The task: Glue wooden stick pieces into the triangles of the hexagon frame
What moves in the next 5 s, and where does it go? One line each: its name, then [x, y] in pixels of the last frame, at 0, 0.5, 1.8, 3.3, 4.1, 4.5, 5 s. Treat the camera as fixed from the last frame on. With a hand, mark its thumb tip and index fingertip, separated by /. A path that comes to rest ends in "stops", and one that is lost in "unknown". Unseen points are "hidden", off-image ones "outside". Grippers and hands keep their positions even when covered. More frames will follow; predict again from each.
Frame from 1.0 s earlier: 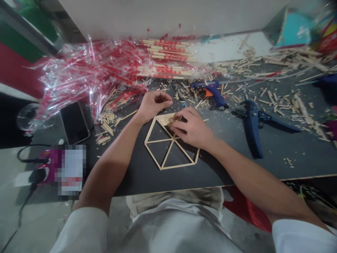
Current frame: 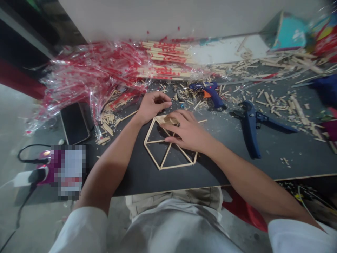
right hand: [164, 140]/[161, 126] [180, 118]/[175, 113] [179, 120]/[178, 115] [190, 110]/[186, 111] [179, 119]/[181, 119] [178, 122]/[180, 121] [179, 122]/[181, 122]

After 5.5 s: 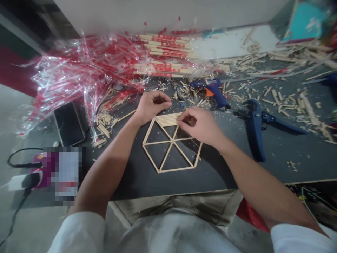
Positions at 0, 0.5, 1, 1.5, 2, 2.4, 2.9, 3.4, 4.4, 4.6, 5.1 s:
right hand: [179, 123]/[181, 123] [186, 113]/[184, 116] [186, 115]/[183, 117] [184, 124]/[178, 128] [184, 124]/[177, 128] [184, 125]/[178, 129] [191, 114]/[189, 119] [182, 123]/[182, 125] [182, 124]/[182, 126] [185, 124]/[186, 125] [191, 113]/[191, 113]

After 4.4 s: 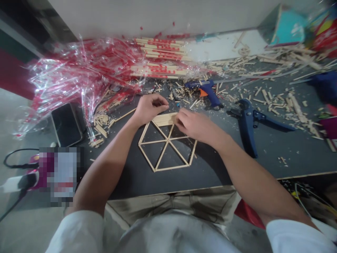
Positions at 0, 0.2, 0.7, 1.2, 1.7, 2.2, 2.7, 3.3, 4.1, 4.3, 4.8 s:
right hand: [178, 123]/[178, 126] [180, 123]/[182, 125] [186, 113]/[186, 113] [175, 122]/[174, 115] [174, 123]/[179, 114] [176, 118]/[179, 113] [175, 122]/[175, 113] [182, 111]/[177, 114] [180, 114]/[181, 117] [183, 112]/[181, 116] [178, 116]/[181, 117]

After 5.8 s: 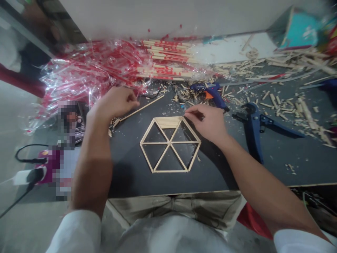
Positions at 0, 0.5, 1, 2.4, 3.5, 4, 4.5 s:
wooden hexagon frame: [170, 143] [170, 143] [170, 143] [163, 151] [170, 153] [175, 152] [173, 158]
long wooden stick: [140, 109] [144, 110] [164, 102] [219, 99] [207, 109] [203, 115] [203, 117]
left hand: [139, 106]/[136, 106] [135, 117]/[133, 116] [153, 109]/[159, 107] [160, 124]/[160, 125] [172, 122]/[174, 121] [175, 121]/[175, 118] [169, 128]/[173, 125]
right hand: [185, 115]/[185, 116] [184, 121]/[181, 117] [187, 121]/[185, 118] [221, 90]/[207, 98] [191, 110]/[196, 114] [179, 123]/[182, 122] [179, 117]/[185, 120]

